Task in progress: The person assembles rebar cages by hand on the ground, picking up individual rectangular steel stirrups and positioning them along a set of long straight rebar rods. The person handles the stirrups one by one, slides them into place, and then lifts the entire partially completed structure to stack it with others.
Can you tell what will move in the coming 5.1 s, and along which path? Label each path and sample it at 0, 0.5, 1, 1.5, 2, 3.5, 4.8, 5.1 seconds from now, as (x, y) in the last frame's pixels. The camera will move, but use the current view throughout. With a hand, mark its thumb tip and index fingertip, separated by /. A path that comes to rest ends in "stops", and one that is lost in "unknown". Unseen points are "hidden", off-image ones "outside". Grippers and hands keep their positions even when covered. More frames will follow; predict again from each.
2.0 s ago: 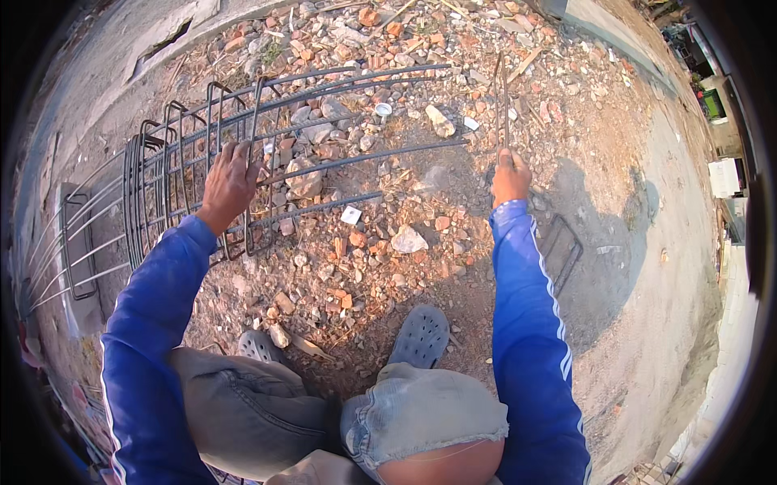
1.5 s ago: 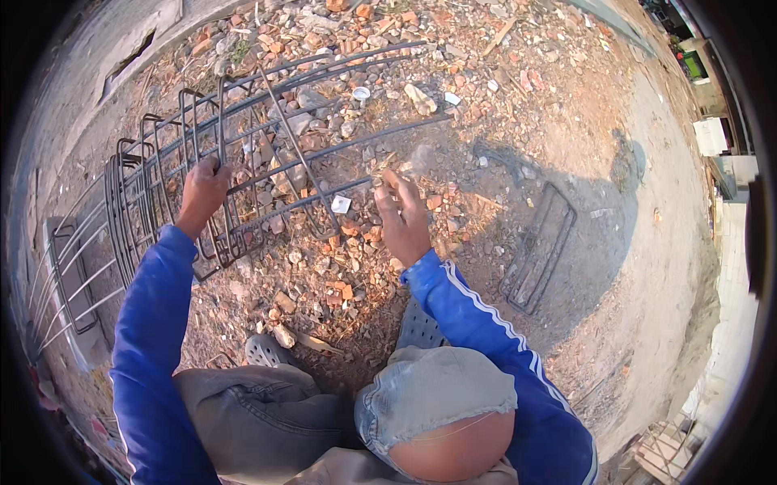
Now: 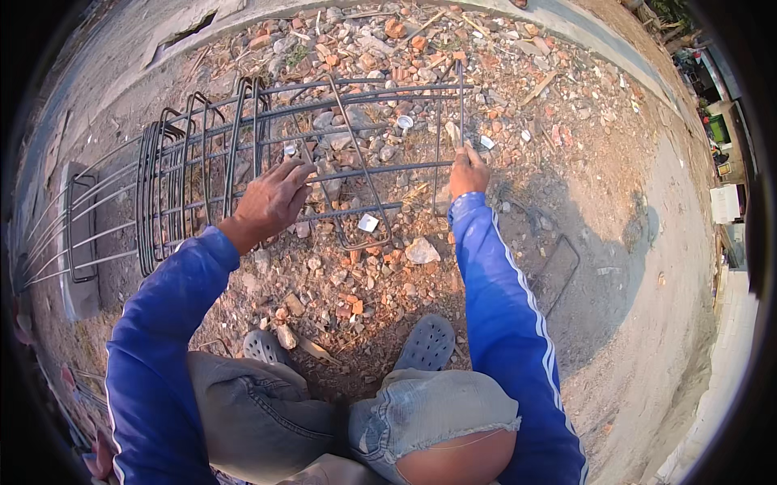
rectangular steel stirrup: (352, 164) (311, 165) (281, 172) (279, 172) (281, 184) (264, 167) hidden hidden
rectangular steel stirrup: (450, 136) (374, 149) (339, 154) (339, 154) (339, 154) (339, 154) (283, 165) (276, 171)
rectangular steel stirrup: (550, 279) (550, 279) (550, 279) (548, 280) (570, 300) (510, 206) (238, 146) (280, 156)
left hand: (311, 194)/(315, 169) (335, 235)/(336, 216) (314, 206)/(313, 188) (277, 163)/(268, 143) (268, 167)/(261, 141) (264, 130)/(253, 132) (290, 210)/(275, 201) (305, 201)/(298, 188)
right hand: (462, 153)/(461, 152) (384, 178)/(381, 172) (504, 269)/(520, 265) (519, 306)/(524, 310) (569, 371)/(553, 354) (522, 265)/(507, 283) (346, 185)/(344, 219) (338, 191)/(332, 217)

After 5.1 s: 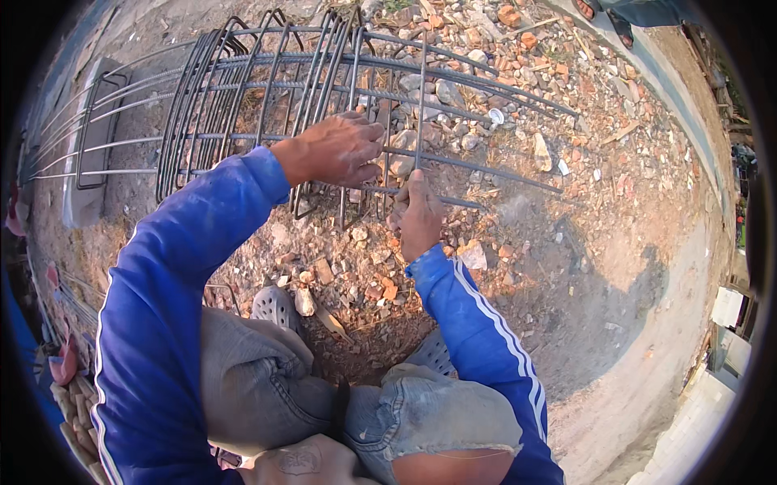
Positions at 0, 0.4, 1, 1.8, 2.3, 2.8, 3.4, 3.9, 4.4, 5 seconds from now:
rectangular steel stirrup: (352, 124) (320, 121) hidden hidden hidden hidden hidden hidden hidden hidden
rectangular steel stirrup: (418, 133) (383, 135) hidden hidden hidden hidden hidden hidden hidden hidden
large bunch of steel stirrups: (204, 109) (204, 109) (213, 120) (157, 127) (110, 130) (93, 134) stops
left hand: (377, 169)/(373, 151) (276, 103)/(268, 86) (231, 222)/(268, 223) (180, 226)/(173, 227) (208, 207)/(186, 209) (205, 206)/(186, 208) (193, 210)/(172, 207) (203, 357)/(181, 357) (215, 361)/(207, 360) (184, 356)/(197, 356)
right hand: (419, 171)/(402, 196) (373, 203)/(392, 214) (376, 83)/(410, 98) (150, 67)/(157, 81) (105, 101)/(108, 112) (98, 139)/(117, 135) (309, 167)/(313, 125) (364, 126)/(373, 114) (357, 154)/(370, 140) (290, 196)/(300, 170)

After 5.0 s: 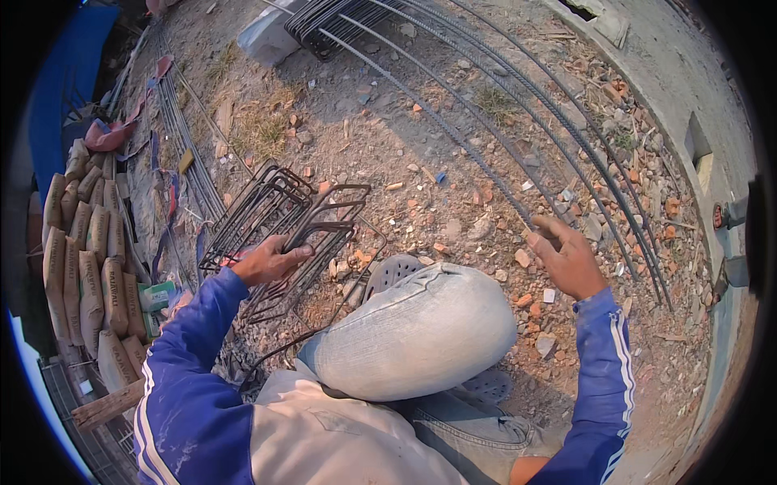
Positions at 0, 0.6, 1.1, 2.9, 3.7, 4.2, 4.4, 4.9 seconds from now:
small bunch of steel stirrups: (306, 252) (602, 227) (466, 244) (509, 327) (484, 297) (516, 350) (505, 358) (449, 293)
rectangular steel stirrup: hidden hidden hidden (558, 396) (558, 391) (559, 382) (552, 379) (549, 384)
left hand: (309, 252)/(310, 257) (700, 247)/(637, 221) (469, 76)/(473, 187) (551, 363)/(525, 343) (506, 317)/(506, 300) (501, 348)/(500, 334) (491, 347)/(488, 334) (492, 261)/(484, 255)
right hand: (535, 238)/(538, 222) (593, 272)/(580, 232) (508, 299)/(505, 285) (537, 433)/(519, 440) (532, 425)/(527, 416) (519, 406)/(512, 405) (510, 397)/(502, 397) (520, 383)/(513, 385)

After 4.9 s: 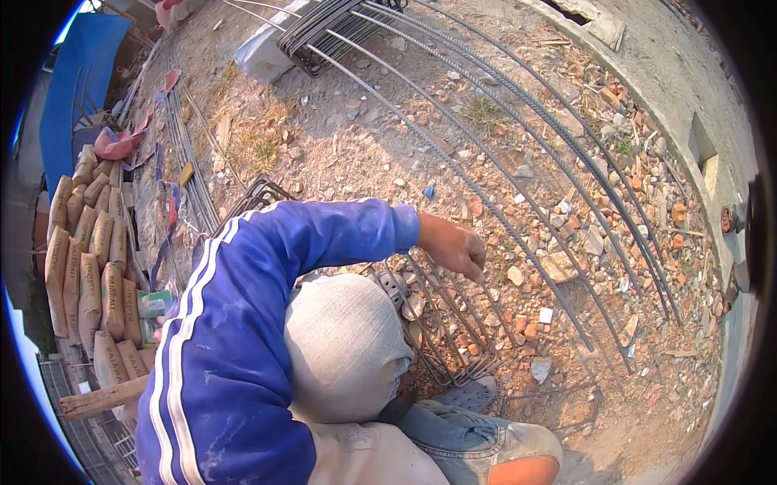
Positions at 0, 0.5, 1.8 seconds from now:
rectangular steel stirrup: (549, 409) hidden (584, 427)
left hand: (477, 278)/(470, 272) (300, 67)/(292, 62) (413, 312)/(442, 296)
right hand: (518, 408)/(511, 410) (532, 378)/(527, 382) (563, 463)/(558, 457)

